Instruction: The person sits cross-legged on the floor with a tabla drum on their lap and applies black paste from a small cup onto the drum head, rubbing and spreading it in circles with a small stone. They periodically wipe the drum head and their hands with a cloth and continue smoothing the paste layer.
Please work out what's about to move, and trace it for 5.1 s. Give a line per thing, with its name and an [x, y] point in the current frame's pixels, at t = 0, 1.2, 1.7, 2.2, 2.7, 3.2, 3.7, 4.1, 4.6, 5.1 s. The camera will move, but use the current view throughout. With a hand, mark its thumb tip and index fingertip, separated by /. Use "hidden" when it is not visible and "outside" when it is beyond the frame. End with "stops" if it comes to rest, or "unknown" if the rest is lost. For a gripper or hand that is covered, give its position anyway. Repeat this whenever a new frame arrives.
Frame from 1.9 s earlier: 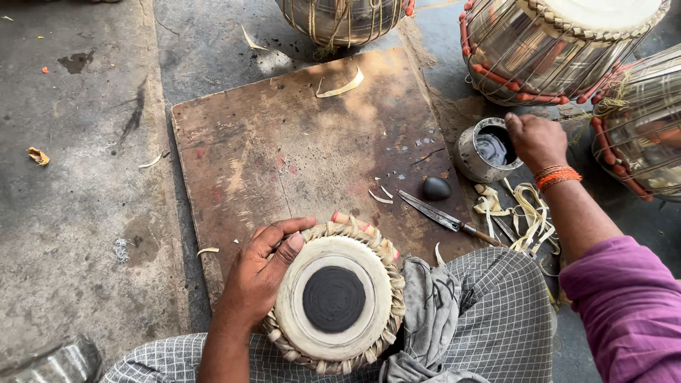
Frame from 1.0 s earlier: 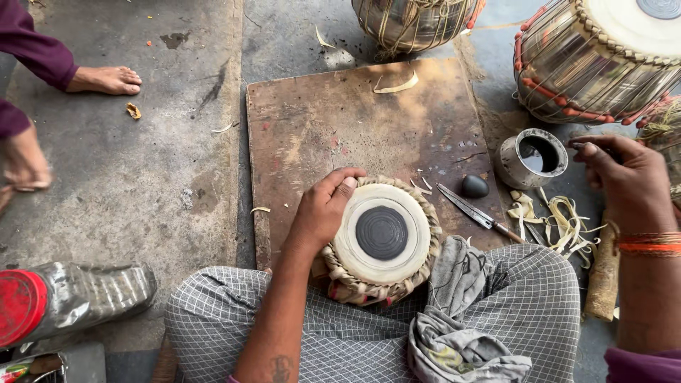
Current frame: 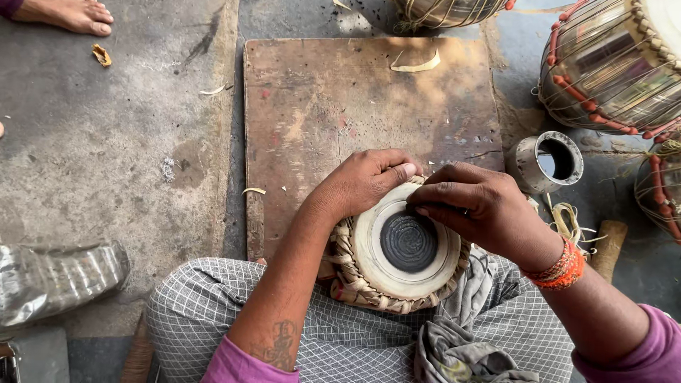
small tabla drum with braided rim: [408, 242] [408, 233] [402, 213] [405, 222] [403, 222] [406, 224] [406, 229] [403, 225] [406, 231] [406, 231]
small dark scraping tool: [436, 207] hidden [464, 197] [447, 192] [463, 247] [456, 190] [460, 224] [462, 251] [462, 232] [462, 213]
left hand: [413, 168]/[417, 168] [409, 158]/[415, 159] [389, 141]/[386, 132] [397, 153]/[395, 153] [391, 152]/[387, 157] [402, 158]/[407, 154] [400, 164]/[404, 160] [390, 157]/[389, 152] [400, 164]/[406, 163] [397, 166]/[398, 166]
right hand: [423, 215]/[413, 199] [446, 243]/[441, 231] [449, 202]/[442, 186] [426, 197]/[419, 182] [435, 247]/[432, 232] [438, 197]/[432, 181] [430, 213]/[425, 197] [441, 254]/[437, 240] [414, 206]/[404, 189] [436, 224]/[431, 207]

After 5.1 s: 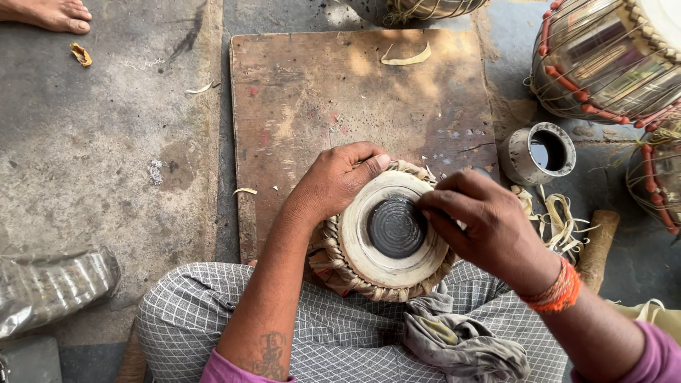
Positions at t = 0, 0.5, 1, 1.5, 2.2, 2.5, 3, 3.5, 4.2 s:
small tabla drum with braided rim: [396, 228] [392, 213] [395, 220] [386, 207] [389, 211] [384, 208] stops
small dark scraping tool: [453, 207] [453, 188] [443, 208] [445, 189] [530, 231] [612, 243] [562, 164] [543, 162] [516, 159]
crumpled grey cloth: [458, 336] [458, 336] [458, 336] [458, 336] [458, 336] [420, 233] hidden hidden hidden
left hand: [387, 161]/[388, 160] [368, 147]/[348, 142] [381, 147]/[387, 151] [365, 143]/[359, 130] [425, 223]/[431, 201] [431, 270]/[431, 258] [342, 329]/[342, 312] [311, 210]/[308, 176] [384, 148]/[392, 140]
right hand: [426, 219]/[421, 202] [436, 194]/[433, 183] [426, 209]/[422, 195] [428, 195]/[426, 181] [514, 230]/[512, 218] [612, 247]/[609, 238] [551, 156]/[548, 148] [514, 134]/[524, 130] [507, 163]/[503, 148]

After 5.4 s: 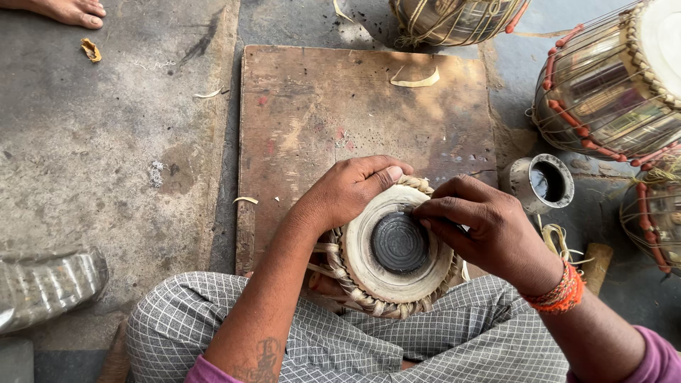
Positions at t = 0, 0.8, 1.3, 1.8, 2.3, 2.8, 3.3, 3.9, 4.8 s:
small dark scraping tool: hidden [461, 211] [443, 216] [464, 224] [460, 239] [457, 255] [463, 212] [446, 235] hidden
left hand: [399, 170]/[407, 172] [401, 168]/[409, 162] [396, 169]/[405, 165] [380, 161]/[367, 147] [399, 173]/[412, 172] [392, 166]/[399, 166] [403, 169]/[409, 168] [400, 177]/[404, 177] [399, 175]/[402, 173]
right hand: [425, 228]/[417, 212] [448, 216]/[445, 204] [434, 220]/[431, 205] [445, 226]/[447, 214] [419, 221]/[412, 204] [433, 251]/[435, 237] [441, 216]/[441, 204] [432, 235]/[429, 218] [425, 220]/[421, 204]

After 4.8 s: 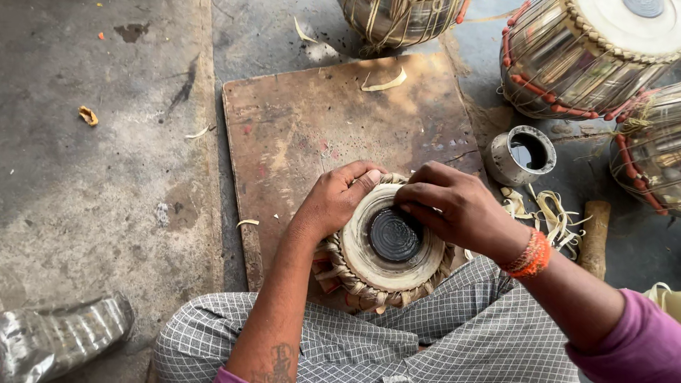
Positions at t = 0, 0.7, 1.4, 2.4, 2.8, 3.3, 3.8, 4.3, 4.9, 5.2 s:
small tabla drum with braided rim: [394, 236] [389, 230] [396, 238] [396, 239] [392, 237] [394, 246] [394, 238] [401, 249] [395, 239] [399, 247]
small dark scraping tool: hidden [444, 205] [445, 246] [446, 249] [442, 212] [443, 211] [445, 211] [444, 213] [444, 217] [446, 220]
left hand: [377, 174]/[382, 172] [372, 169]/[371, 147] [377, 175]/[384, 174] [380, 173]/[372, 180] [373, 167]/[361, 152] [382, 176]/[378, 179] [386, 182]/[391, 174] [390, 188]/[396, 181] [387, 181]/[385, 155] [381, 186]/[393, 181]
right hand: [407, 211]/[400, 197] [428, 210]/[423, 200] [424, 249]/[425, 236] [425, 249]/[426, 237] [422, 214]/[421, 203] [418, 245]/[417, 229] [424, 215]/[419, 203] [418, 231]/[409, 214] [428, 223]/[423, 211] [405, 221]/[397, 206]

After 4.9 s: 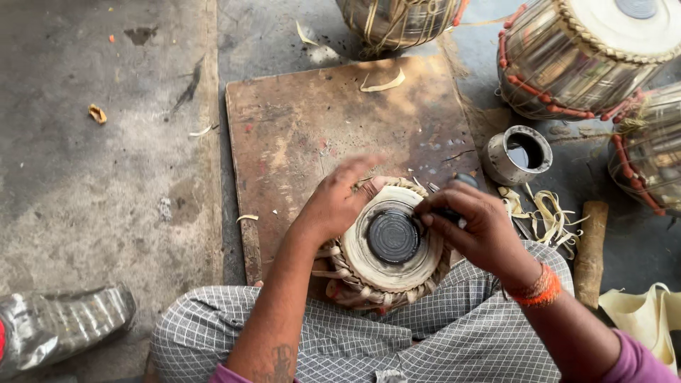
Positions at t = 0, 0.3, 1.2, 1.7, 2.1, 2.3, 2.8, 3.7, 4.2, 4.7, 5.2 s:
small dark scraping tool: [439, 215] [442, 219] [448, 231] [429, 212] [450, 260] [454, 220] hidden hidden [448, 267] [450, 253] [453, 238]
left hand: [385, 180]/[383, 155] [379, 185]/[391, 181] [361, 171]/[365, 168] [382, 176]/[389, 173] [380, 176]/[389, 173] [357, 173]/[363, 176] [386, 181]/[388, 177] [391, 182]/[395, 179] [383, 183]/[382, 182] [385, 182]/[390, 179] [364, 174]/[357, 185]
right hand: [424, 221]/[420, 209] [401, 219]/[394, 204] [431, 231]/[431, 221] [413, 215]/[407, 201] [427, 256]/[429, 245] [433, 222]/[433, 213] [422, 222]/[413, 207] [413, 222]/[407, 209] [432, 265]/[430, 253] [413, 223]/[407, 209] [433, 243]/[432, 233]

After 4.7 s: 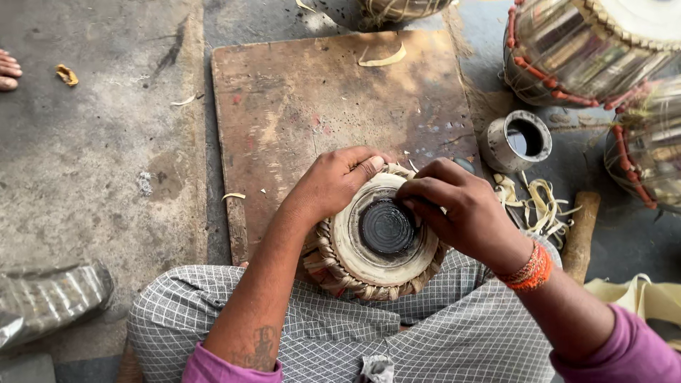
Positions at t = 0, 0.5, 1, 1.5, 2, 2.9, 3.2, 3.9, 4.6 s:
small dark scraping tool: [446, 239] [449, 224] [449, 221] [449, 218] [440, 210] [422, 196] [431, 199] [449, 204] [442, 249]
left hand: [381, 163]/[386, 160] [360, 154]/[352, 165] [381, 166]/[390, 162] [355, 159]/[348, 163] [389, 166]/[389, 161] [385, 163]/[391, 157] [388, 164]/[394, 159] [370, 156]/[356, 129] [372, 156]/[370, 158]
right hand: [409, 207]/[404, 193] [428, 228]/[428, 218] [414, 214]/[408, 200] [430, 220]/[430, 210] [419, 221]/[415, 206] [407, 199]/[402, 186] [415, 213]/[406, 196] [430, 206]/[428, 196] [422, 243]/[422, 233]

